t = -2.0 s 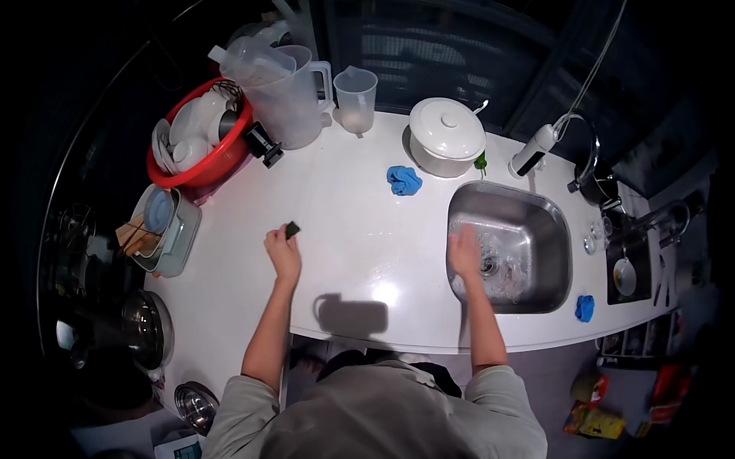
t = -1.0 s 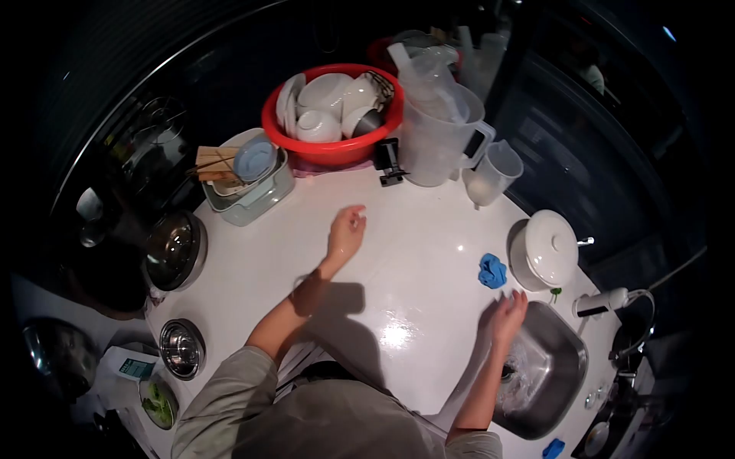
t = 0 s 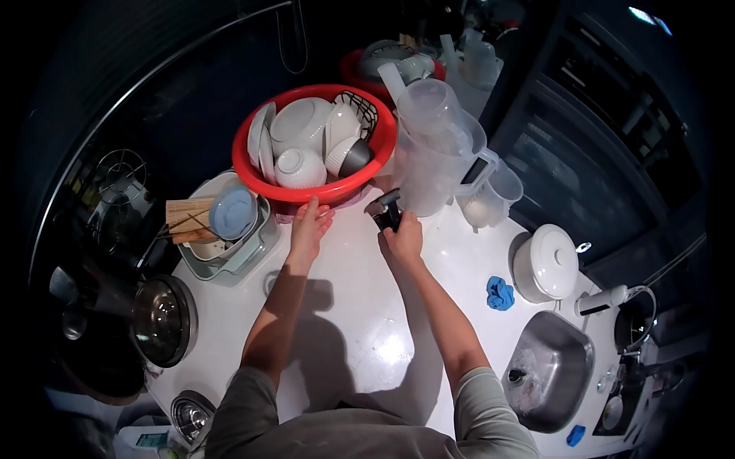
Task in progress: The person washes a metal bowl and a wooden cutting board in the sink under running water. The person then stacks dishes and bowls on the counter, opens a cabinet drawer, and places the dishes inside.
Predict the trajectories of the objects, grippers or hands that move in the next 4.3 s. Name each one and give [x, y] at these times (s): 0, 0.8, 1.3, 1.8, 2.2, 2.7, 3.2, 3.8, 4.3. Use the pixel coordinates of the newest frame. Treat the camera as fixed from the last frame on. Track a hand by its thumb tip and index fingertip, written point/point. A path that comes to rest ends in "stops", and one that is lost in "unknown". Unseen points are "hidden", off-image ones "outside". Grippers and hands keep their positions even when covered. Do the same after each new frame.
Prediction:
black plastic holder: [386, 211] [485, 262] [496, 250] stops
red plastic colander: [314, 143] [314, 143] [314, 143] [313, 143] [311, 154] [310, 184] [314, 222] [328, 265] [322, 272]
left hand: [313, 197]/[319, 203] [335, 238]/[337, 238] [308, 201]/[313, 199] [299, 193]/[307, 197] [285, 214]/[293, 215] [277, 256]/[288, 258] [285, 308]/[296, 307] [292, 363]/[305, 360] [301, 371]/[309, 371]
right hand: [388, 227]/[401, 217] [501, 241]/[505, 248] [514, 230]/[518, 237] [358, 207]/[355, 176] [350, 220]/[339, 197] [341, 262]/[335, 250] [353, 315]/[349, 309] [367, 377]/[363, 366] [413, 281]/[424, 259]

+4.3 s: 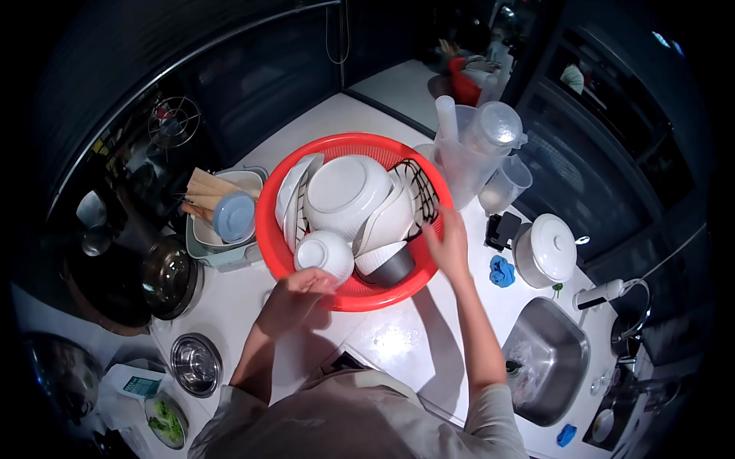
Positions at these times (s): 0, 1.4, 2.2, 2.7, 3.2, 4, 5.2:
square plate with striped rim: [420, 193] [416, 201] [428, 177] [457, 216] [311, 317] [265, 342] [261, 337]
left hand: [328, 281]/[333, 287] [322, 257]/[329, 259] [337, 262]/[342, 259] [401, 233]/[400, 218] [270, 344]/[251, 323] [242, 362]/[230, 349] [272, 283]/[258, 265]
right hand: [428, 225]/[438, 208] [418, 191]/[429, 181] [438, 163]/[450, 145] [494, 211]/[499, 186] [339, 310]/[335, 274] [280, 333]/[278, 320] [297, 350]/[304, 358]

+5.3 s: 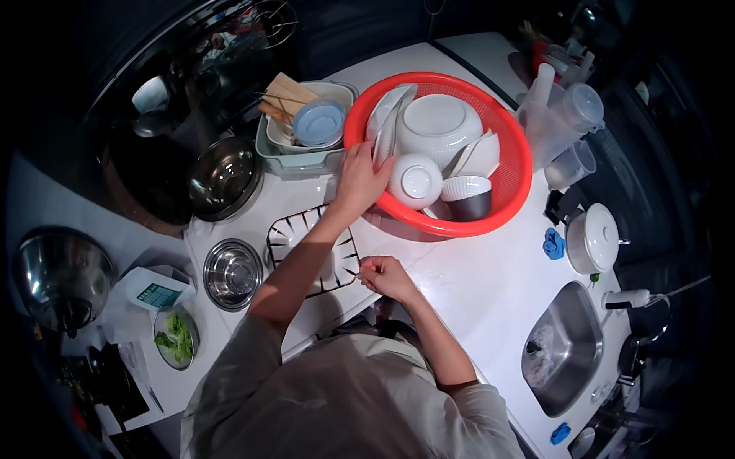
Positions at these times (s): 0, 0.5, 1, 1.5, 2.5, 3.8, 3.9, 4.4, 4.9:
square plate with striped rim: [387, 134] [401, 114] [420, 108] [372, 123] [304, 248] [294, 291] stops
white square bowl: [479, 156] [479, 156] [479, 156] [479, 156] [479, 156] [477, 157] [479, 158] [493, 160] [516, 131]
left hand: [389, 160]/[370, 143] [398, 143]/[389, 123] [412, 124]/[405, 106] [318, 128]/[311, 107] [284, 271]/[267, 258] [305, 237]/[279, 215] [306, 234]/[281, 212] [294, 241]/[272, 224] [320, 237]/[307, 218]
right hand: [361, 270]/[363, 277] [375, 264]/[374, 268] [368, 259]/[369, 264] [372, 239]/[366, 242] [350, 243]/[349, 233] [476, 133]/[490, 138] [476, 135]/[483, 147] [486, 138]/[494, 145] [549, 122]/[544, 109]

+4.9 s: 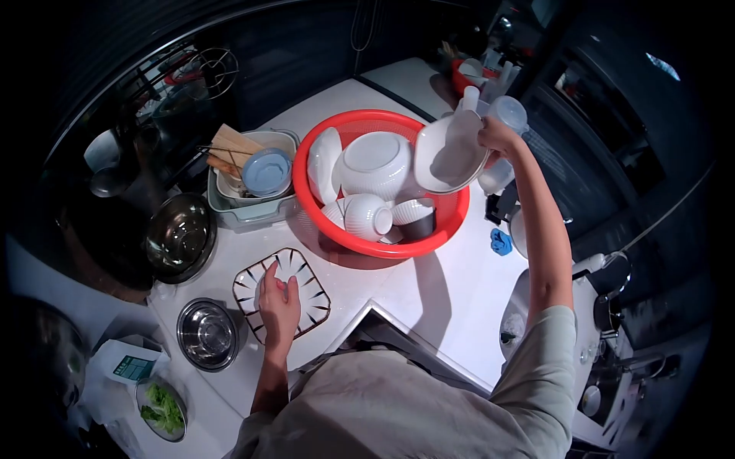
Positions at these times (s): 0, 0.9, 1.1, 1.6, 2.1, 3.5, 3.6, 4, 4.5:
white square bowl: [450, 151] [267, 284] [270, 286] [273, 288] [273, 288] [176, 303] [195, 299] [264, 286] [275, 289]
white round plate: [324, 164] [324, 164] [324, 164] [324, 164] [322, 154] [278, 285] [278, 288] [318, 290] [309, 326]
left hand: [291, 281]/[275, 265] [237, 307]/[236, 298] [241, 310]/[235, 306] [247, 308]/[240, 304] [246, 307]/[239, 301] [168, 346]/[161, 331] [181, 342]/[173, 327] [243, 318]/[234, 305] [256, 317]/[249, 307]
right hand: [479, 139]/[473, 127] [291, 268]/[278, 250] [290, 272]/[280, 256] [298, 265]/[299, 248] [309, 170]/[316, 165] [331, 314]/[317, 307] [326, 316]/[312, 311] [327, 321]/[319, 316] [330, 325]/[319, 318]

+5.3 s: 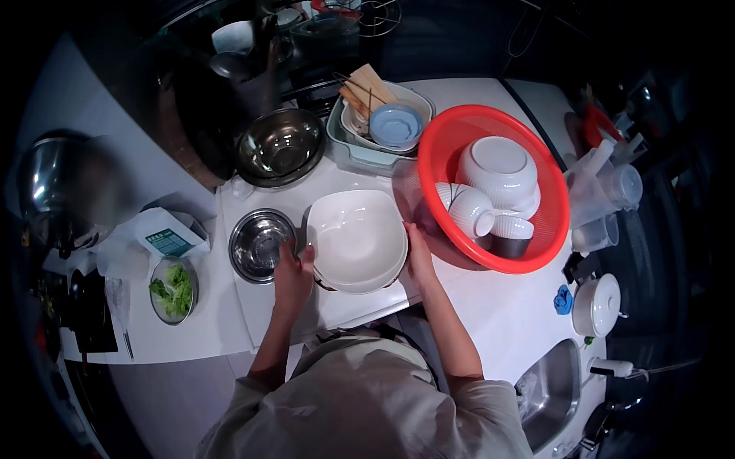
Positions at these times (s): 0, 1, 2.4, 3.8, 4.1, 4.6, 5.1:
square plate with striped rim: hidden hidden outside hidden [73, 374] [70, 359] [70, 353]
white square bowl: [357, 239] [348, 283] outside [69, 376] [62, 357] [62, 344] [61, 342]
white round plate: [362, 288] hidden outside [78, 388] [69, 370] [67, 358] [66, 355]
left hand: [312, 249]/[299, 242] [287, 296]/[314, 285] outside [73, 386]/[75, 382] [64, 364]/[67, 361] [61, 345]/[63, 345] [64, 349]/[65, 349]
right hand: [413, 225]/[400, 224] [402, 248]/[376, 250] [151, 454]/outside [65, 363]/[67, 366] [59, 347]/[61, 349] [63, 338]/[64, 337] [67, 347]/[69, 346]

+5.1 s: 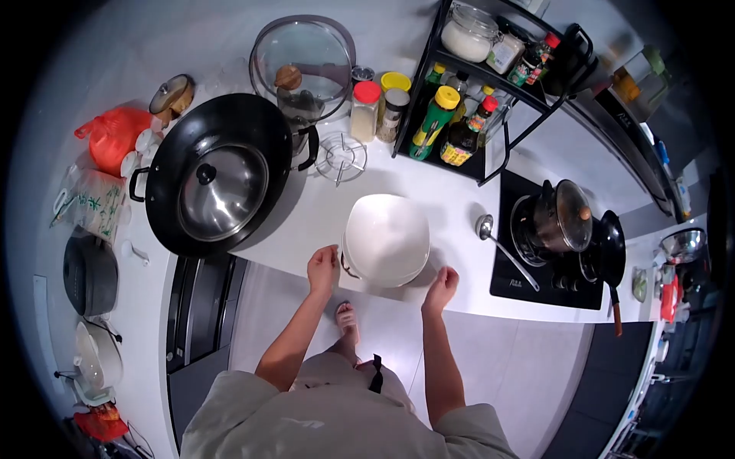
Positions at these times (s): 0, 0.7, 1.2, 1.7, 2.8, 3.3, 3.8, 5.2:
white round plate: [385, 278] [381, 260] stops
dark glossy cabinet door: hidden [365, 291] [405, 356] [447, 376] [380, 324] [368, 293] [402, 303] hidden
left hand: [327, 247]/[336, 250] [300, 358]/[305, 358] [315, 382]/[319, 383] [362, 393]/[362, 391] [325, 371]/[330, 371] [320, 326]/[325, 328] [357, 315]/[361, 316] [485, 314]/[485, 308]
right hand: [445, 269]/[444, 267] [368, 306]/[376, 291] [397, 373]/[399, 371] [457, 393]/[457, 391] [369, 324]/[366, 327] [370, 291]/[369, 291] [373, 299]/[378, 289] [512, 321]/[513, 314]

